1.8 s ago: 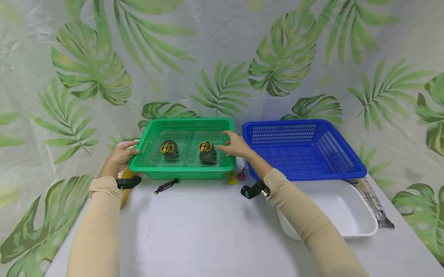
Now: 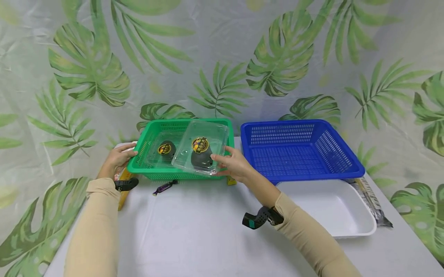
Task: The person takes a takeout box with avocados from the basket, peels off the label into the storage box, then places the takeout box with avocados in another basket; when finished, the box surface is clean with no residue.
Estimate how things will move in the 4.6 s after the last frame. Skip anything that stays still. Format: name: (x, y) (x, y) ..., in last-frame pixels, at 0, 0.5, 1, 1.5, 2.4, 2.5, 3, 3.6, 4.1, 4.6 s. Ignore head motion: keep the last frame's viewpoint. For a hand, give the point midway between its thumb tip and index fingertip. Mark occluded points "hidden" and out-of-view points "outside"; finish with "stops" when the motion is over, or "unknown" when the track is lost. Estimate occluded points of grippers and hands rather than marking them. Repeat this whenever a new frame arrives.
clear takeout box with avocado: (201, 148) (196, 174) (189, 206) (192, 210) (192, 209) (192, 210) (193, 209) (192, 210) (192, 210) (194, 205)
round black and gold label: (200, 145) (196, 173) (187, 205) (191, 208) (191, 208) (191, 208) (191, 208) (191, 207) (192, 207) (193, 203)
left hand: (142, 148) (141, 148) (141, 148) (141, 148) (163, 169) (172, 183) (184, 198) (185, 197) (185, 198) (186, 193)
right hand: (221, 150) (219, 175) (212, 203) (213, 209) (214, 208) (214, 208) (210, 198) (194, 202) (193, 203) (198, 194)

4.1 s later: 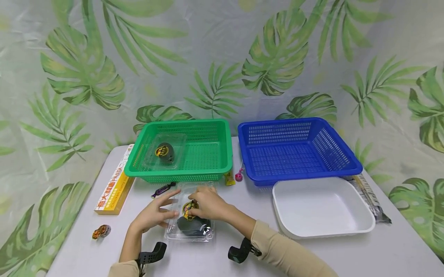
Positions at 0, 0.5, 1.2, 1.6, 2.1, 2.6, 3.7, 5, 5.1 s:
right hand: (192, 205) (196, 195) (199, 202) (199, 199) (202, 195) (203, 201) (197, 190) (203, 201) (200, 200)

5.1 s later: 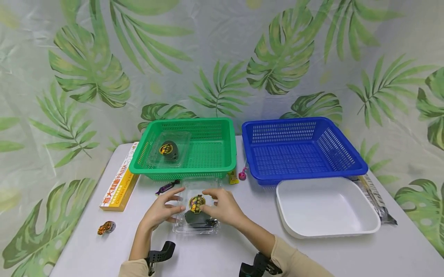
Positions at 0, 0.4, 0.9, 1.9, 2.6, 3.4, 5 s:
round black and gold label: (197, 204) (197, 204) (196, 204) (198, 204) (267, 196) (303, 206) (302, 206)
left hand: (188, 196) (188, 197) (188, 196) (188, 197) (189, 197) (190, 197) (188, 220)
right hand: (204, 198) (211, 186) (199, 201) (198, 199) (270, 188) (305, 200) (354, 152)

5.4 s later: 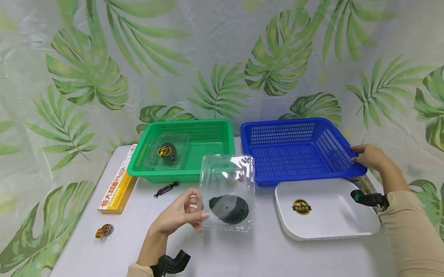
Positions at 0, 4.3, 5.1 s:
clear takeout box with avocado: (227, 193) (314, 154) (314, 154)
left hand: (208, 207) (142, 147) (142, 148)
right hand: (353, 153) (333, 138) (188, 143)

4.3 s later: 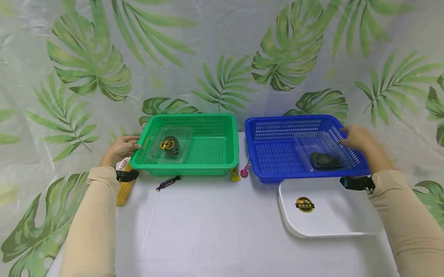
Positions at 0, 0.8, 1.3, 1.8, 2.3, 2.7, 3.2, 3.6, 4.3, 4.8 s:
clear takeout box with avocado: (170, 145) (170, 145) (169, 145) (183, 138) (189, 143) (195, 160) (201, 192) (206, 210) stops
round black and gold label: (167, 144) (167, 144) (166, 143) (181, 136) (188, 141) (193, 160) (199, 195) (203, 211) stops
left hand: (144, 141) (145, 141) (145, 141) (145, 142) (145, 142) (144, 142) (144, 142) (145, 142) (147, 139) (171, 167)
right hand: (340, 137) (192, 137) (186, 144) (198, 139) (211, 145) (219, 162) (228, 197) (230, 217) stops

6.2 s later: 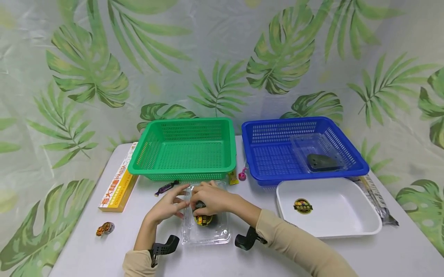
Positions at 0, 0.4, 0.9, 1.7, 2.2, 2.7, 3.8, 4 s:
round black and gold label: (203, 217) (203, 217) (203, 217) (203, 217) (203, 218) (204, 218) (203, 216) (214, 204)
right hand: (197, 212) (197, 213) (200, 213) (202, 212) (205, 211) (205, 210) (207, 207) (223, 197)

